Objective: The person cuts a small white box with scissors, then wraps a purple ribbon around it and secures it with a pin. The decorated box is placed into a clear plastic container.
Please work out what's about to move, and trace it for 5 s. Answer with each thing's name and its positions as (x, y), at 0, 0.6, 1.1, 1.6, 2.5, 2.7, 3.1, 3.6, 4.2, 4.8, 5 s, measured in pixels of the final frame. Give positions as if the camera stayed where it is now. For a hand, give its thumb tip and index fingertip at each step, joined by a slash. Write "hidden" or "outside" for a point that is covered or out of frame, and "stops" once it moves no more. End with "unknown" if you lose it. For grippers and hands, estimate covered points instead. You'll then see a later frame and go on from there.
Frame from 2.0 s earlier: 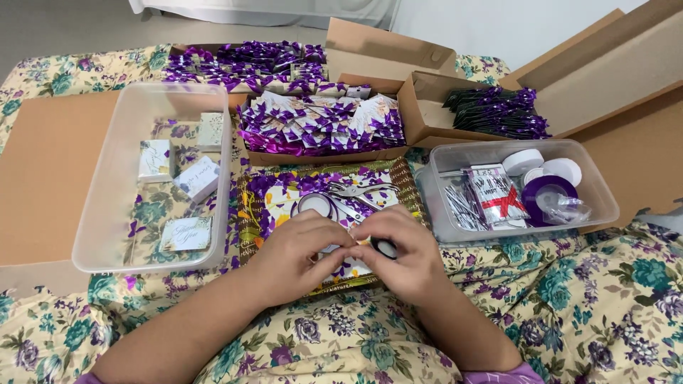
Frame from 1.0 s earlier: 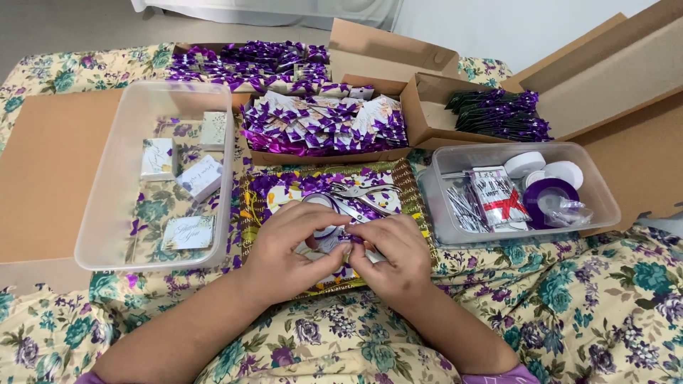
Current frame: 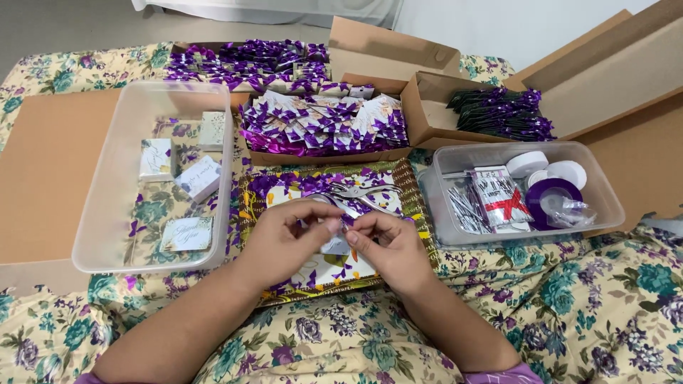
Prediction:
small white thank-you card: (335, 245) (335, 245) (335, 245) (335, 245) (335, 245) (335, 245) (337, 235) (334, 236) (333, 245) (324, 287) (325, 265)
small roll of purple ribbon: (317, 207) (317, 207) (317, 207) (317, 207) (317, 207) (317, 207) (317, 207) (306, 196) stops
left hand: (337, 226)/(343, 216) (332, 228)/(337, 229) (336, 232)/(342, 228) (334, 217)/(342, 215) (308, 210)/(312, 188) (320, 257)/(326, 256) (320, 240)/(326, 226) (327, 247)/(327, 222) (323, 250)/(324, 228) (314, 303)/(325, 284) (321, 265)/(331, 258)
right hand: (346, 237)/(347, 233) (341, 237)/(341, 233) (349, 231)/(347, 230) (351, 224)/(349, 222) (356, 236)/(358, 219) (374, 228)/(370, 224) (387, 208)/(380, 189) (380, 217)/(370, 186) (375, 215)/(371, 186) (373, 214)/(377, 181) (385, 211)/(382, 185)

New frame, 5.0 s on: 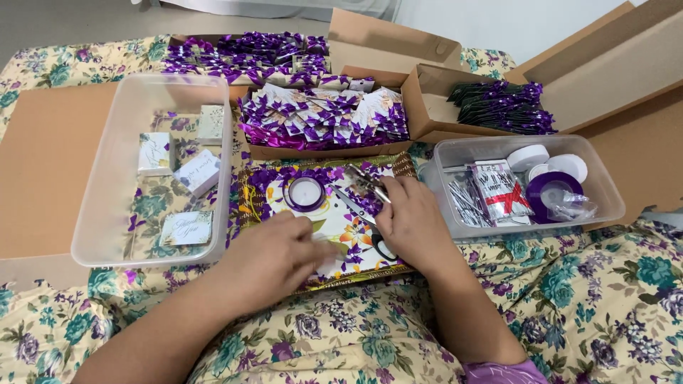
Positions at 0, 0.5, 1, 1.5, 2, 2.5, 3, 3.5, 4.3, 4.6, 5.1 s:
small white thank-you card: (325, 259) (328, 197) (311, 175) (323, 189) (324, 189) (324, 189) (319, 195) (299, 193) (332, 199) (344, 209) (344, 209)
small purple ribbon bow: hidden hidden hidden hidden hidden hidden hidden hidden (367, 235) (380, 212) (373, 210)
metal hole punch pliers: (370, 185) (373, 192) (364, 201) (363, 208) (362, 211) (360, 210) (354, 216) (354, 193) (360, 190) stops
left hand: (321, 259)/(331, 251) (325, 218)/(332, 191) (311, 210)/(309, 172) (322, 226)/(323, 187) (321, 230)/(323, 189) (320, 229)/(322, 189) (315, 219)/(320, 194) (306, 201)/(302, 167) (332, 197)/(346, 181) (334, 203)/(356, 190) (335, 203)/(357, 190)
right hand: (385, 205)/(382, 179) (382, 206)/(366, 201) (379, 210)/(363, 211) (381, 209)/(366, 211) (380, 210)/(366, 218) (379, 210)/(367, 220) (374, 218)/(364, 224) (377, 215)/(366, 188) (371, 242)/(374, 230) (382, 222)/(393, 208) (376, 212)/(386, 207)

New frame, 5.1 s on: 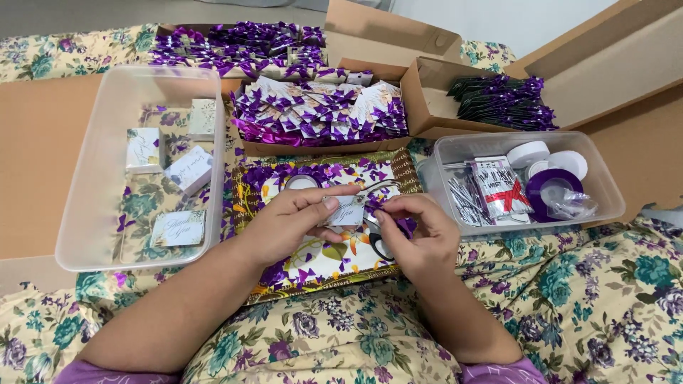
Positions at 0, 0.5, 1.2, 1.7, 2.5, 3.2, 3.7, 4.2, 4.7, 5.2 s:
small white thank-you card: (344, 210) (345, 211) (336, 222) (342, 232) (342, 236) (343, 249) (339, 245) stops
small purple ribbon bow: (374, 210) (373, 209) (357, 214) (355, 217) (355, 223) stops
left hand: (334, 203)/(357, 188) (336, 203)/(357, 189) (350, 227)/(355, 202) (346, 227)/(347, 220) (344, 225)/(350, 224) (342, 233)/(348, 218) (343, 231)/(347, 217) (343, 230)/(347, 218) (343, 228)/(347, 218) (347, 227)/(351, 213)
right hand: (377, 212)/(387, 207) (375, 214)/(386, 207) (363, 225)/(367, 214) (359, 224)/(364, 210) (365, 229)/(366, 204) (360, 225)/(357, 214) (361, 229)/(356, 221) (356, 231)/(355, 217) (362, 232)/(358, 214) (354, 230)/(353, 223)

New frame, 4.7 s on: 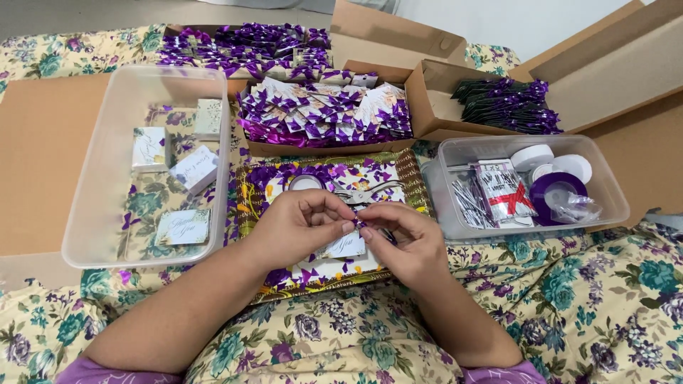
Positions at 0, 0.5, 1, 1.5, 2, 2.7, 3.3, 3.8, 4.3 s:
small purple ribbon bow: (359, 223) (356, 223) (362, 230) (361, 231) (361, 237) (362, 239) (358, 226) stops
left hand: (347, 229)/(351, 219) (351, 228)/(355, 214) (353, 231)/(357, 218) (352, 232)/(356, 211) (353, 235)/(358, 213) (351, 240)/(358, 217) (351, 233)/(356, 211) (349, 230)/(353, 204) (347, 228)/(353, 203)
right hand: (365, 233)/(362, 215) (358, 231)/(358, 224) (366, 237)/(361, 220) (363, 245)/(361, 234) (366, 236)/(358, 231) (370, 229)/(362, 225) (360, 236)/(360, 225) (361, 234)/(358, 225) (364, 235)/(350, 224)

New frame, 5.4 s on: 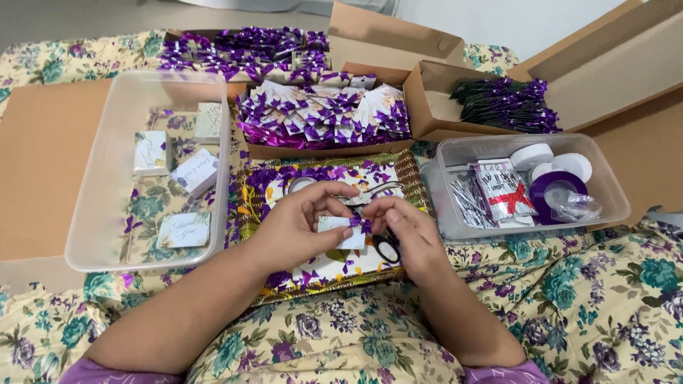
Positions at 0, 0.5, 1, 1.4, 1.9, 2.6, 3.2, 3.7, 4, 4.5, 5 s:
small white thank-you card: (340, 233) (341, 234) (354, 218) (351, 211) (403, 181) (444, 81) (442, 76) (444, 84) stops
small purple ribbon bow: (361, 224) (356, 223) (374, 210) (374, 208) (429, 183) (460, 69) (459, 70) (461, 79) stops
left hand: (345, 237)/(353, 193) (345, 239)/(351, 182) (350, 235)/(355, 226) (345, 225)/(351, 222) (346, 219)/(351, 200) (347, 223)/(354, 210) (348, 224)/(354, 215) stops
right hand: (391, 209)/(367, 213) (360, 230)/(350, 228) (384, 215)/(377, 226) (411, 200)/(381, 187) (428, 190)/(428, 182) (464, 75)/(459, 74) (465, 72)/(463, 68) (470, 83)/(464, 74) (536, 49)/(520, 48) (546, 82)/(531, 77) (537, 69)/(530, 73)

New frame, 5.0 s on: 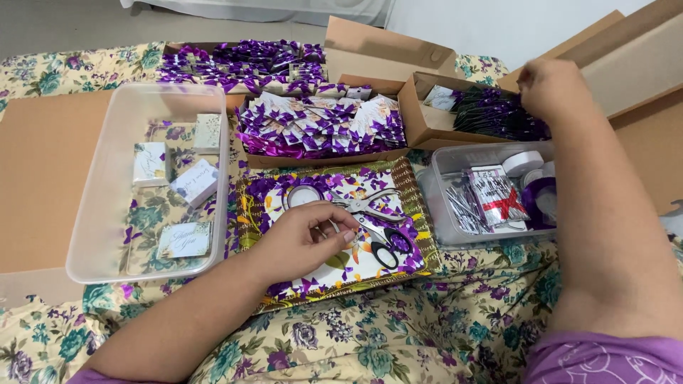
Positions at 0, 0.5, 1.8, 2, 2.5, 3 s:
small roll of purple ribbon: (303, 198) (303, 198) (297, 188) (315, 198) (320, 213) (320, 213)
left hand: (349, 236)/(357, 228) (293, 226)/(318, 206) (291, 207)/(295, 207) (297, 206)/(309, 193) (344, 231)/(347, 191) (351, 245)/(355, 194)
right hand: (528, 81)/(521, 85) (382, 187)/(378, 179) (359, 237)/(351, 213) (361, 233)/(353, 212) (348, 243)/(342, 215) (354, 239)/(347, 222)

